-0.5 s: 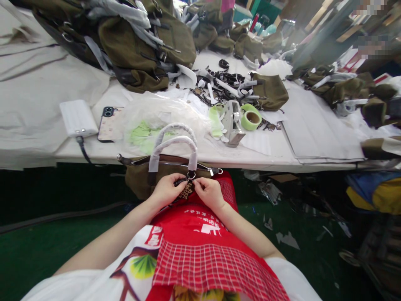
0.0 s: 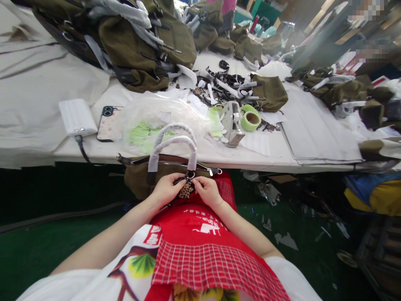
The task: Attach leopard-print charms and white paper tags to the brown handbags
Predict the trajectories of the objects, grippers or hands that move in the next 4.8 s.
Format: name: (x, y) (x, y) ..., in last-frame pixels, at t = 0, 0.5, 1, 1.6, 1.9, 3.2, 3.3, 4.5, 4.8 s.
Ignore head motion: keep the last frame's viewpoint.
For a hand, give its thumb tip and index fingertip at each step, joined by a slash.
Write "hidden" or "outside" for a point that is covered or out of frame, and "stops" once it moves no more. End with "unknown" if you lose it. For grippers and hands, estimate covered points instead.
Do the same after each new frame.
left hand: (186, 180)/(188, 179) (187, 180)/(189, 180) (187, 180)/(189, 180) (188, 182)/(190, 182) (188, 183)/(191, 183) (189, 181)/(189, 180) (190, 182)/(190, 182) (183, 173)/(183, 178) (178, 167)/(178, 170)

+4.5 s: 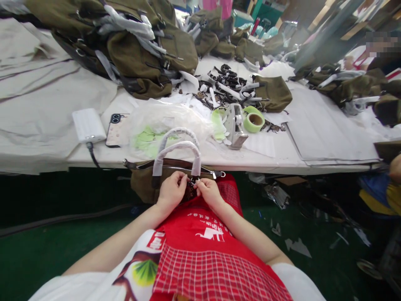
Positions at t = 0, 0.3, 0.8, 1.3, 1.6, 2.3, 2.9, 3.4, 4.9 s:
left hand: (186, 176)/(187, 181) (181, 170)/(181, 173) (189, 184)/(192, 184) (191, 182)/(191, 178) (191, 182)/(190, 179) (192, 181)/(194, 181) (195, 181)/(192, 183) (197, 186)/(196, 191) (199, 188)/(195, 190)
right hand: (196, 181)/(195, 189) (196, 181)/(195, 190) (196, 181)/(196, 189) (198, 181)/(199, 182) (198, 180)/(197, 181) (195, 179)/(194, 181) (202, 187)/(197, 188) (199, 192)/(194, 193) (196, 189)/(191, 185)

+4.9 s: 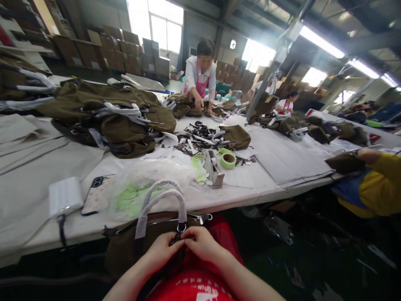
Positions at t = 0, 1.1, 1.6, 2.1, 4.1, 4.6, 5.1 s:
brown handbag with wrapped handles: (147, 240) (162, 218) hidden hidden (137, 234) stops
leopard-print charm: (179, 239) (155, 191) hidden hidden hidden hidden hidden
green tape roll: (227, 159) (227, 159) (227, 159) (227, 158) hidden hidden (201, 109)
green tape strip: (199, 169) (199, 169) (199, 169) (199, 169) (198, 144) (188, 143) (175, 142)
left hand: (187, 240)/(184, 245) (157, 188)/(158, 188) unknown
right hand: (185, 243)/(179, 240) (221, 200)/(219, 203) (230, 150)/(229, 152) (227, 153)/(228, 150) unknown

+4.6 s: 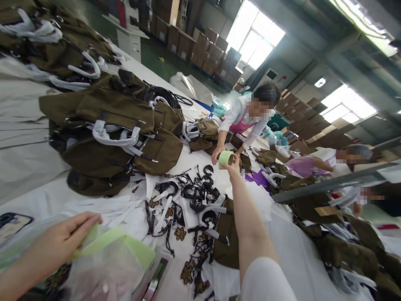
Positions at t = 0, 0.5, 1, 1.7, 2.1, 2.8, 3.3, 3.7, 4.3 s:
green tape roll: hidden (228, 150) (232, 124) (232, 124) (232, 124) hidden hidden hidden hidden
green tape strip: (131, 246) (102, 247) (100, 263) outside outside outside outside outside outside

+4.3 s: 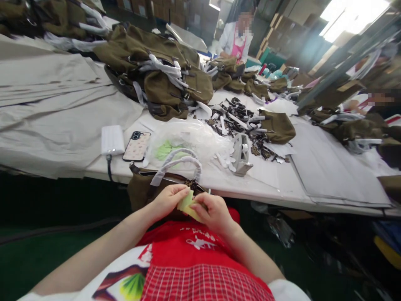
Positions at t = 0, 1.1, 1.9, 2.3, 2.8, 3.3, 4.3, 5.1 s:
green tape strip: (193, 212) (197, 210) (192, 210) (200, 206) (194, 207) (196, 221) (195, 208) (197, 219)
bunch of green tape pieces: (185, 201) (186, 207) (185, 209) (188, 214) (184, 213) (183, 202) (181, 212) (179, 201)
left hand: (192, 189)/(189, 200) (197, 196)/(190, 206) (199, 194)/(192, 205) (202, 198)/(192, 210) (198, 197)/(191, 209) (196, 189)/(190, 200) (198, 196)/(189, 205) (194, 185)/(189, 197)
right hand: (191, 209)/(193, 209) (193, 201)/(195, 207) (194, 202)/(201, 213) (188, 207)/(201, 207) (186, 212)/(197, 208) (191, 212)/(199, 216) (188, 203)/(197, 207) (191, 207)/(195, 211)

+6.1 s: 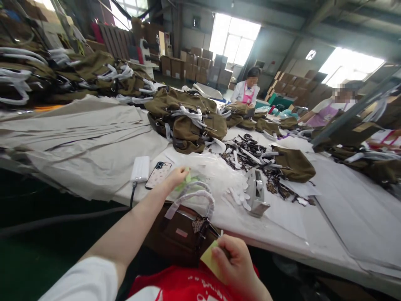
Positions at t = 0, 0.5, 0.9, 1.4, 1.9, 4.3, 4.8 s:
green tape strip: (212, 258) (213, 250) (210, 255) (213, 245) (209, 267) hidden hidden
left hand: (189, 166)/(189, 168) (217, 241)/(202, 254) (215, 239)/(205, 252) (217, 237)/(209, 249) (212, 221)/(204, 232) unknown
right hand: (214, 248)/(218, 261) (203, 250)/(213, 250) (206, 247)/(211, 252) (201, 248)/(215, 247) (209, 253)/(212, 261) unknown

